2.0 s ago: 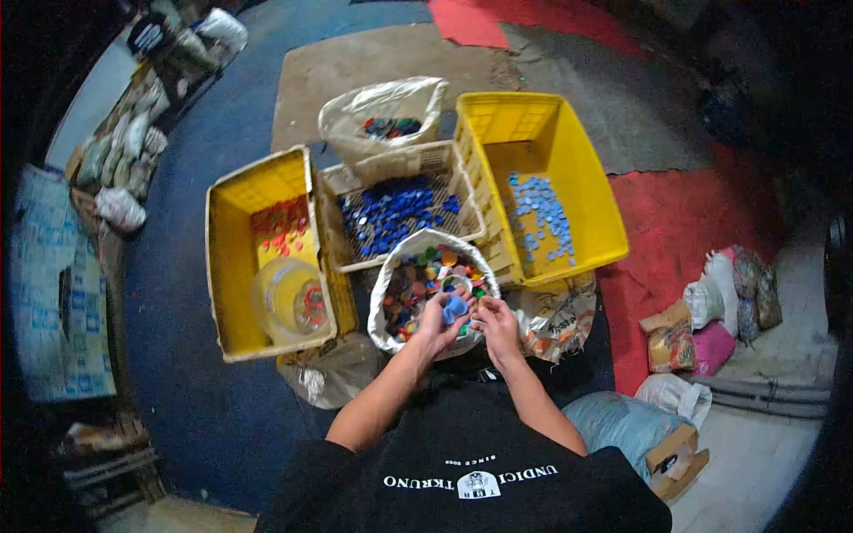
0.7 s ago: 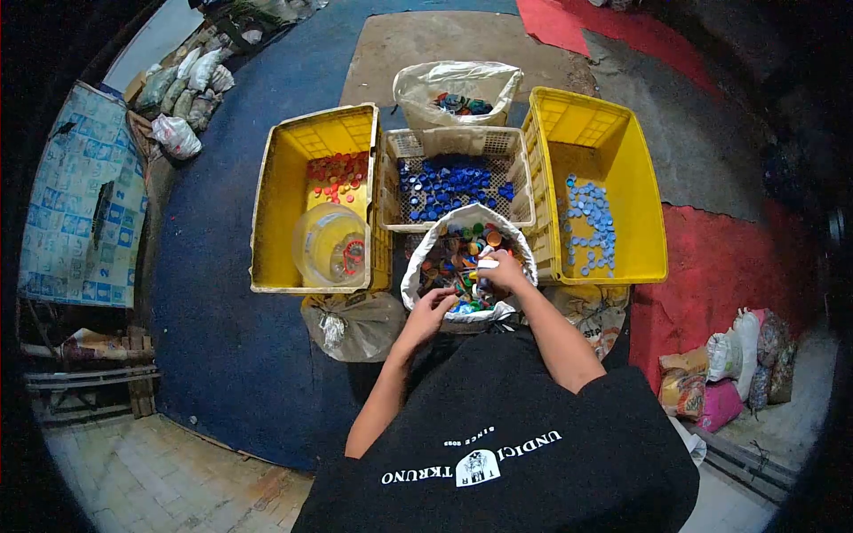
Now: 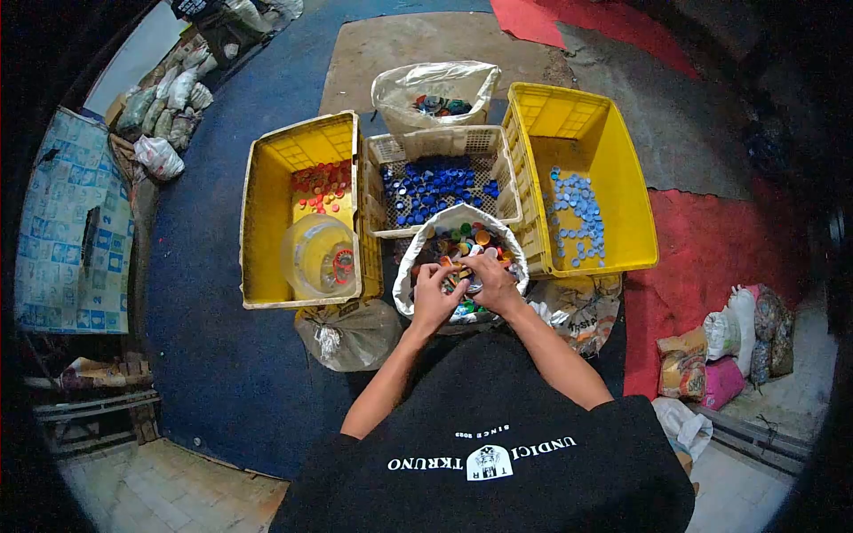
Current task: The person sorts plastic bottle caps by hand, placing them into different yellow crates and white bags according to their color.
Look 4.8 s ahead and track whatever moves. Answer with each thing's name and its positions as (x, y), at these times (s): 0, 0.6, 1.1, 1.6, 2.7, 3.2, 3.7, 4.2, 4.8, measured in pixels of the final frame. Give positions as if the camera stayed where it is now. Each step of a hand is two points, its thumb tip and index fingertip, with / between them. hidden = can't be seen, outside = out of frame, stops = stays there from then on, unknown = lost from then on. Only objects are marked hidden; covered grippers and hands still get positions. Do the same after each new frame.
large round white lid: (474, 275) (465, 283) (479, 272) (491, 262) stops
gold bottle caps: hidden hidden hidden hidden (385, 320) (378, 325) (406, 308) (337, 220) hidden
left hand: (465, 284)/(455, 269) (442, 275)/(437, 280) (416, 278)/(416, 278) (393, 302)/(400, 302) (371, 305)/(387, 302) (362, 310)/(376, 306) (396, 291)/(417, 289) (312, 218)/(337, 206) (431, 306)/(430, 293)
right hand: (469, 284)/(464, 261) (461, 293)/(455, 260) (489, 280)/(481, 244) (437, 299)/(436, 294) (425, 283)/(426, 277) (423, 283)/(429, 277) (406, 319)/(406, 295) (402, 289)/(404, 274) (484, 279)/(489, 269)

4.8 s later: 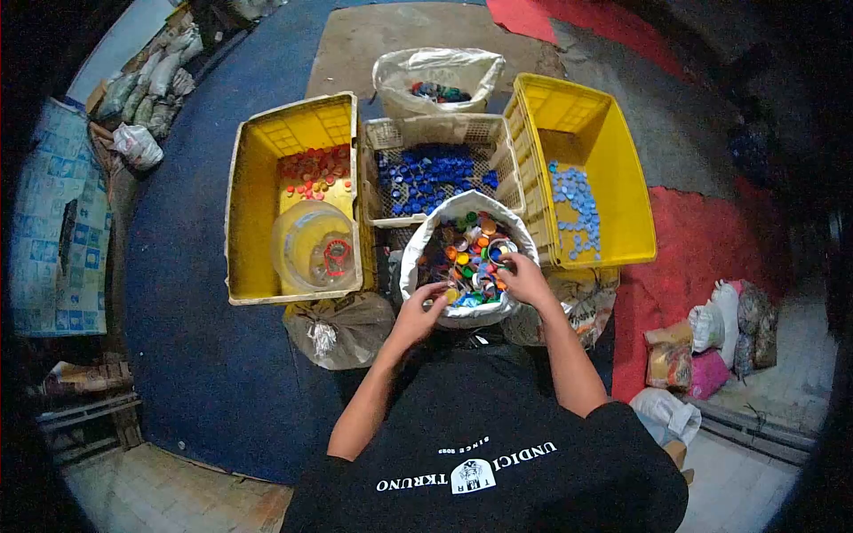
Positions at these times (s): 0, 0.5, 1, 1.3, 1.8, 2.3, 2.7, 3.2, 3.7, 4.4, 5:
large round white lid: (501, 252) (458, 261) (434, 277) stops
handful of dark blue caps: hidden hidden hidden hidden hidden (519, 263) (482, 282) (488, 288) (510, 280) (476, 297) hidden
left hand: (447, 299)/(444, 285) (446, 338)/(456, 325) (466, 329)/(462, 320) (463, 332)/(459, 321) (447, 308)/(443, 301) (461, 294)/(449, 291) (457, 286)/(442, 283) (440, 293)/(426, 272) (427, 279)/(422, 277) (453, 287)/(459, 284) (401, 218)/(405, 207)
right hand: (498, 270)/(502, 260) (454, 285)/(465, 250) (503, 269)/(512, 250) (479, 281)/(481, 252) (507, 272)/(510, 256) (516, 262)/(522, 254) (490, 278)/(483, 277) (487, 263)/(485, 269) (505, 253)/(499, 258) (476, 276)/(465, 280) (500, 188)/(492, 190)

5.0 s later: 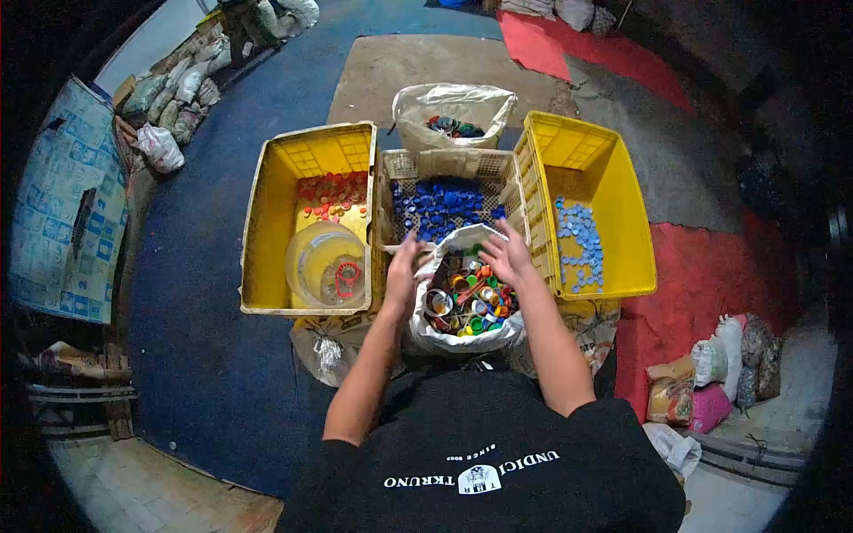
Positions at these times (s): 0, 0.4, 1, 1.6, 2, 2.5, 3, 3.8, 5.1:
left hand: (411, 243)/(416, 234) (473, 345)/(468, 325) (462, 376)/(461, 368) (472, 360)/(457, 365) (463, 351)/(457, 352) (462, 337)/(457, 336) (472, 337)/(470, 330) (471, 339)/(467, 330) (452, 300)/(467, 301)
right hand: (504, 220)/(497, 222) (486, 302)/(488, 296) (488, 311)/(471, 296) (483, 344)/(484, 335) (479, 341)/(483, 331) (486, 315)/(493, 314) (480, 340)/(488, 335) (487, 336)/(489, 337) (473, 322)/(470, 306)

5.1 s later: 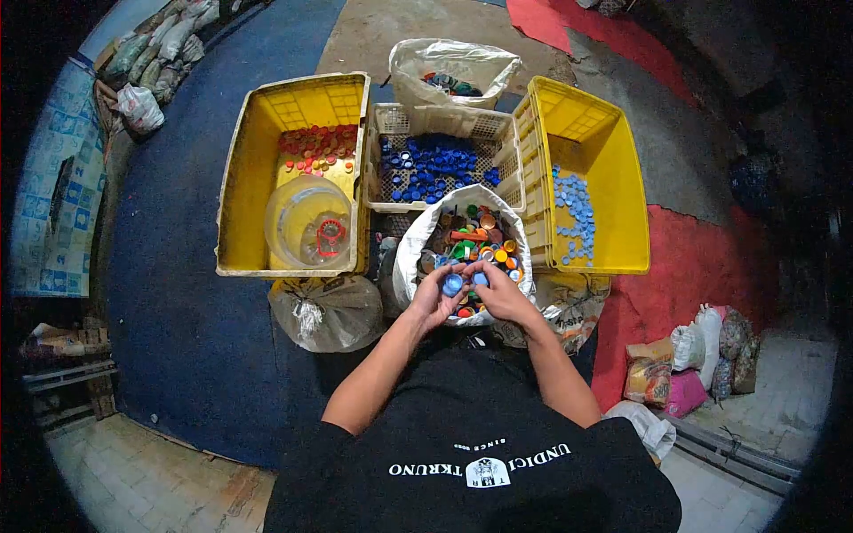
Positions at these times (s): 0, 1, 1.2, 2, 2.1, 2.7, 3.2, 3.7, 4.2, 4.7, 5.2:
handful of light blue caps: (453, 284) (455, 275) (459, 276) (473, 280) (475, 281) (462, 273) (474, 271) hidden hidden hidden hidden
left hand: (447, 264)/(462, 266) (473, 290)/(469, 280) (470, 293)/(469, 279) (471, 280)/(475, 265) (472, 274)/(474, 262) (450, 252)/(467, 256) (472, 253)/(484, 254) (489, 230)/(499, 232) (470, 318)/(469, 298) (476, 292)/(470, 279) (476, 268)/(475, 270)
right hand: (470, 290)/(466, 272) (480, 294)/(477, 274) (481, 297)/(476, 279) (482, 284)/(475, 278) (484, 281)/(478, 272) (471, 285)/(475, 258) (506, 297)/(513, 280) (544, 289)/(549, 278) (495, 288)/(494, 286) (490, 287)/(499, 270) (483, 286)/(486, 278)

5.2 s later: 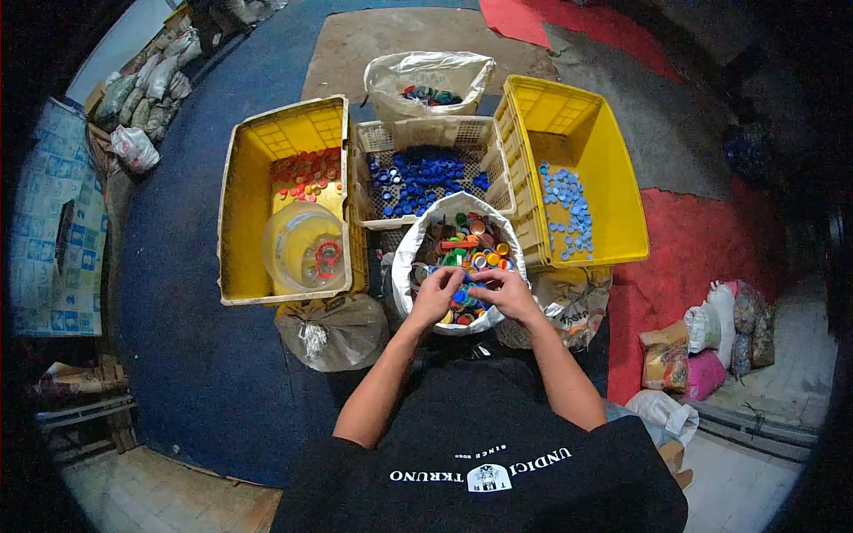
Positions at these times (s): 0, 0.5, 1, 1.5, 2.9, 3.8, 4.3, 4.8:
handful of dark blue caps: (468, 281) (440, 281) (428, 291) (404, 299) (426, 265) hidden hidden hidden
left hand: (464, 275)/(464, 277) (433, 275)/(445, 272) (421, 278)/(433, 274) (395, 285)/(406, 281) (419, 249)/(431, 247) (442, 332)/(436, 317) (452, 316)/(447, 302) (447, 283)/(448, 261)
right hand: (471, 292)/(476, 283) (468, 270)/(472, 271) (483, 255)/(485, 246) (462, 299)/(459, 287) (446, 273)/(449, 253) (440, 297)/(435, 261) (463, 281)/(469, 265) (489, 255)/(488, 257)

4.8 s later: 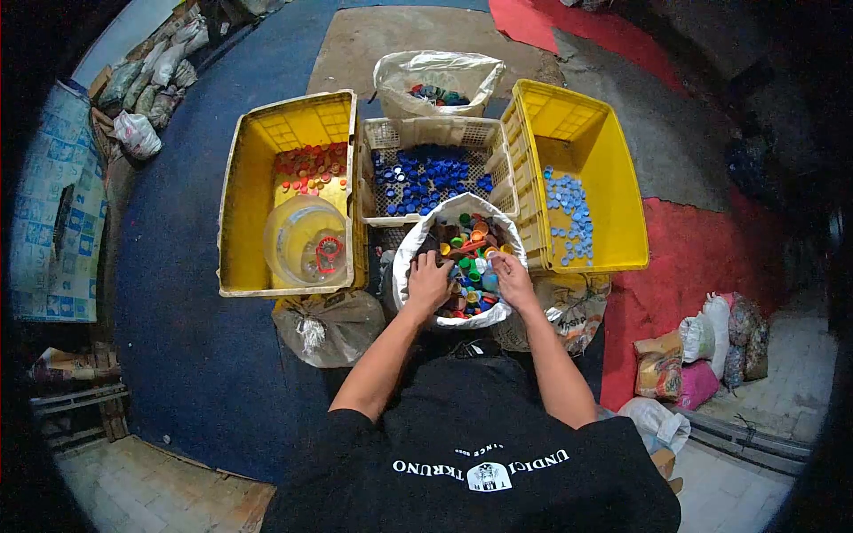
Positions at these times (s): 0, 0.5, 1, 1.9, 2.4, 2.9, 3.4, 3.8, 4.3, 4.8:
handful of light blue caps: hidden (445, 274) (446, 278) (441, 277) (443, 281) (426, 282) (428, 282) (455, 278) hidden hidden
left hand: (450, 283)/(452, 262) (457, 280)/(444, 275) (460, 274)/(459, 273) (438, 260)/(447, 275) (429, 255)/(457, 265) (412, 260)/(434, 261) (416, 263)/(437, 265) (449, 259)/(461, 259) (563, 199)/(559, 206) (484, 272)/(483, 273)
right hand: (493, 257)/(491, 259) (495, 266)/(490, 270) (470, 273)/(469, 282) (474, 283)/(474, 265) (471, 280)/(477, 261) (490, 282)/(491, 270) (462, 277)/(466, 270) (494, 273)/(496, 266) (565, 275)/(564, 272) (504, 272)/(503, 268)

